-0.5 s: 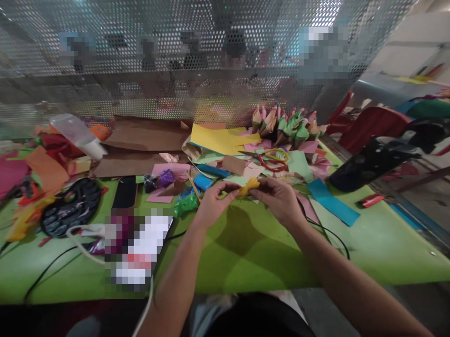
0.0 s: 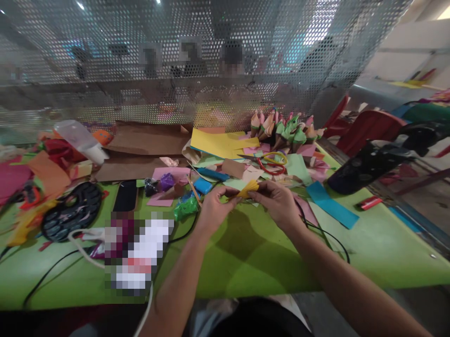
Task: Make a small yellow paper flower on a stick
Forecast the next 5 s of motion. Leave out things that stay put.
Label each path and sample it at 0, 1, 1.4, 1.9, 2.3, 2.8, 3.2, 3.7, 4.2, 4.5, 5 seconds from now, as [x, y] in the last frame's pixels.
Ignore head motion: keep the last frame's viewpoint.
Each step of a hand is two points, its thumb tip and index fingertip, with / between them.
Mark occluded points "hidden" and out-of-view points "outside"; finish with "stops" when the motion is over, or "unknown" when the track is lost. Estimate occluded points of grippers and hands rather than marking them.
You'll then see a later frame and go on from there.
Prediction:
right hand: [246, 193]/[250, 193] [246, 193]/[250, 191] [244, 197]/[246, 195] [245, 192]/[249, 193] [248, 190]/[252, 192] [248, 190]/[250, 192] [247, 192]/[249, 190] [250, 191]/[253, 183] [251, 190]/[254, 191] [251, 188]/[254, 191] [252, 187]/[257, 194]

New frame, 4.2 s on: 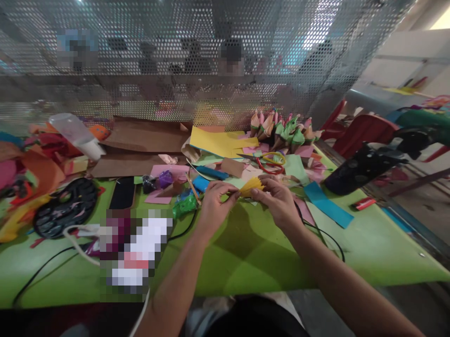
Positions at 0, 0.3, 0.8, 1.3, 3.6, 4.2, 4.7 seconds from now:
small yellow paper piece: [251, 186] [249, 187] [250, 191] [249, 192] hidden [211, 172] [196, 180]
dark brown paper scrap: [170, 191] [170, 191] [170, 191] [170, 191] [161, 183] [180, 132] [226, 193]
left hand: [240, 192]/[240, 193] [241, 193]/[241, 193] [241, 194]/[241, 195] [237, 194]/[236, 194] [228, 197]/[227, 190] [218, 189]/[216, 186] [184, 175]/[183, 172]
right hand: [250, 188]/[253, 190] [251, 187]/[254, 190] [252, 186]/[256, 193] [254, 186]/[254, 186] [175, 182]/[171, 178] [192, 133]/[188, 125] [236, 195]/[226, 190]

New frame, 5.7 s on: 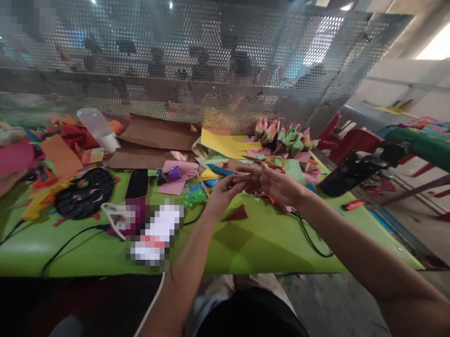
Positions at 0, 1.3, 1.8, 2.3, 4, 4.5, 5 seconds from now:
crumpled beige paper sheet: [199, 148] [202, 141] [222, 166] [245, 162] [265, 170] [235, 176] [243, 172]
left hand: [247, 182]/[244, 183] [215, 170]/[216, 173] [222, 169]/[222, 166] [225, 169]/[227, 172] [219, 170]/[207, 164] [231, 174]/[227, 170] [233, 175]/[225, 172]
right hand: [258, 163]/[234, 171] [206, 144]/[209, 140] [228, 176]/[223, 166] [257, 155]/[249, 153] [257, 185]/[265, 186] [240, 181]/[243, 171] [264, 160]/[270, 157]

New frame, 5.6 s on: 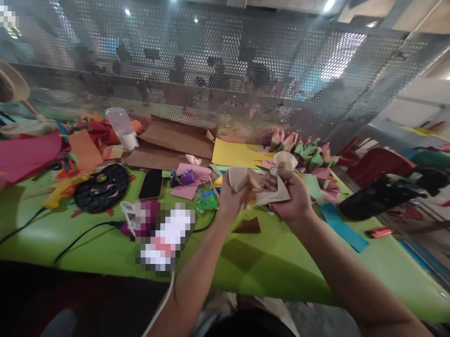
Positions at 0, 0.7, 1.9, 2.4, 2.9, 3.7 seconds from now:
crumpled beige paper sheet: [267, 183] [236, 158] [234, 154] [228, 158] [228, 163] [226, 166]
left hand: [249, 182]/[236, 172] [220, 170]/[214, 163] [206, 173]/[204, 171] [207, 175]/[204, 173] [209, 176]/[205, 174] [215, 177]/[210, 174]
right hand: [277, 172]/[284, 179] [234, 178]/[238, 158] [236, 160]/[238, 154] [227, 162]/[233, 157] [228, 158]/[233, 161] [223, 158]/[228, 161]

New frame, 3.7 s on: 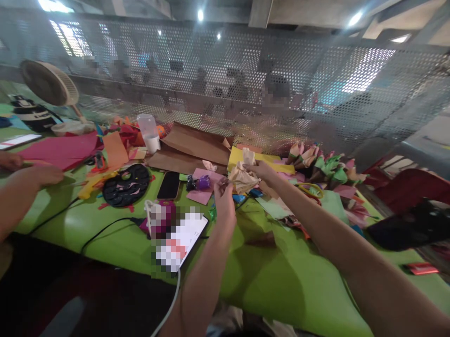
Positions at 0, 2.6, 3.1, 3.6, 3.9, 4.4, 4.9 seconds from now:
crumpled beige paper sheet: [243, 174] [237, 171] [251, 173] [258, 181] [269, 189] [273, 201] [259, 186]
left hand: [231, 184]/[227, 181] [223, 177]/[223, 179] [257, 186]/[253, 184] [262, 198]/[262, 202] [267, 196]/[263, 191] [271, 204]/[266, 202] [259, 196]/[256, 191]
right hand: [240, 166]/[244, 170] [236, 179]/[241, 176] [257, 188]/[260, 179] [275, 199]/[276, 191] [277, 197]/[275, 197] [279, 196]/[279, 195] [277, 207]/[271, 187]

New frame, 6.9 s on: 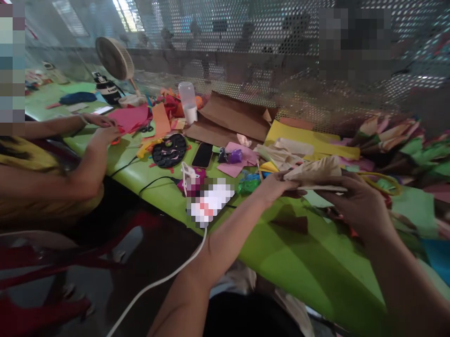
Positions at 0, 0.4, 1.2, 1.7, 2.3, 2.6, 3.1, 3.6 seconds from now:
dark brown paper scrap: [292, 223] [292, 223] [292, 223] [292, 223] [292, 223] [292, 223] [299, 215] [311, 203]
crumpled beige paper sheet: [314, 172] [319, 174] [311, 173] [315, 176] [318, 174] [340, 178] [375, 202] [364, 220]
left hand: [305, 183]/[303, 176] [311, 173]/[310, 179] [304, 174]/[298, 172] [291, 175]/[294, 175] [309, 179]/[298, 177] [320, 196]/[301, 185] [291, 223]/[291, 212] [311, 218]/[307, 201]
right hand: [313, 187]/[315, 182] [319, 181]/[322, 181] [315, 184]/[313, 180] [321, 181]/[323, 182] [322, 180]/[328, 167] [326, 177]/[328, 180] [356, 198]/[355, 198] [337, 213]/[333, 213]

